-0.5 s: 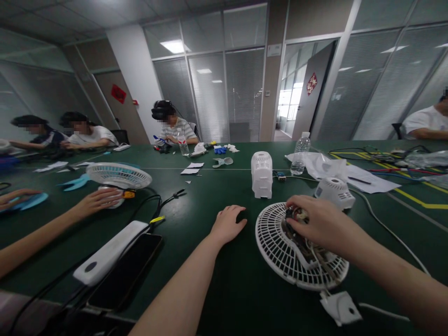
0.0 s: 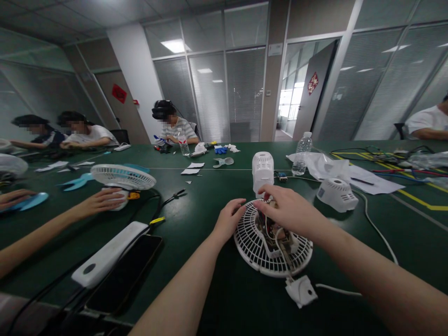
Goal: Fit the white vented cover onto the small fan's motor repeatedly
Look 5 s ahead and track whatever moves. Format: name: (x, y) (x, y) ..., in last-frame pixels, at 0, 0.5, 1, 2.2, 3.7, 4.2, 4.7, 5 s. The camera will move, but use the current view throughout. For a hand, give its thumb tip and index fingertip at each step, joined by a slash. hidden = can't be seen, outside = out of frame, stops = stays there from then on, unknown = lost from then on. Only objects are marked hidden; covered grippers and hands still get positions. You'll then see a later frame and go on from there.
small white fan with grille and motor: (272, 237) (274, 236) (274, 236) (278, 240) (281, 246) stops
white vented motor cover: (262, 169) (262, 169) (265, 165) (295, 200) (271, 213) (271, 212) (274, 210) (275, 211)
left hand: (244, 205)/(247, 199) (261, 224)/(263, 207) (267, 249)/(264, 207) (261, 243)/(252, 194) (274, 248)/(253, 193) (275, 250)/(259, 195) (275, 248)/(261, 200) (275, 248)/(263, 200)
right hand: (256, 201)/(258, 195) (265, 171)/(276, 150) (264, 172)/(274, 149) (305, 217)/(321, 183) (324, 198)/(297, 191) (280, 238)/(288, 194) (283, 235)/(289, 194) (283, 236)/(290, 194)

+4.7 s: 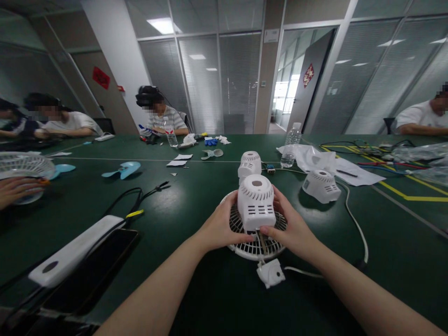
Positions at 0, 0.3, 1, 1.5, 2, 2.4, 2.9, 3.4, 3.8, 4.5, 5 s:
left hand: (252, 240)/(242, 190) (252, 239)/(244, 190) (253, 239)/(244, 188) (252, 239)/(244, 191) (251, 236)/(243, 191) (252, 235)/(244, 190) (252, 235)/(244, 190) (250, 232)/(244, 193) (250, 231)/(241, 189) (248, 226)/(242, 188) (252, 232)/(243, 189)
right hand: (260, 227)/(270, 184) (261, 227)/(271, 184) (260, 227)/(272, 184) (263, 228)/(275, 183) (262, 233)/(273, 183) (262, 231)/(272, 183) (262, 230)/(273, 183) (264, 235)/(271, 184) (265, 228)/(272, 183) stops

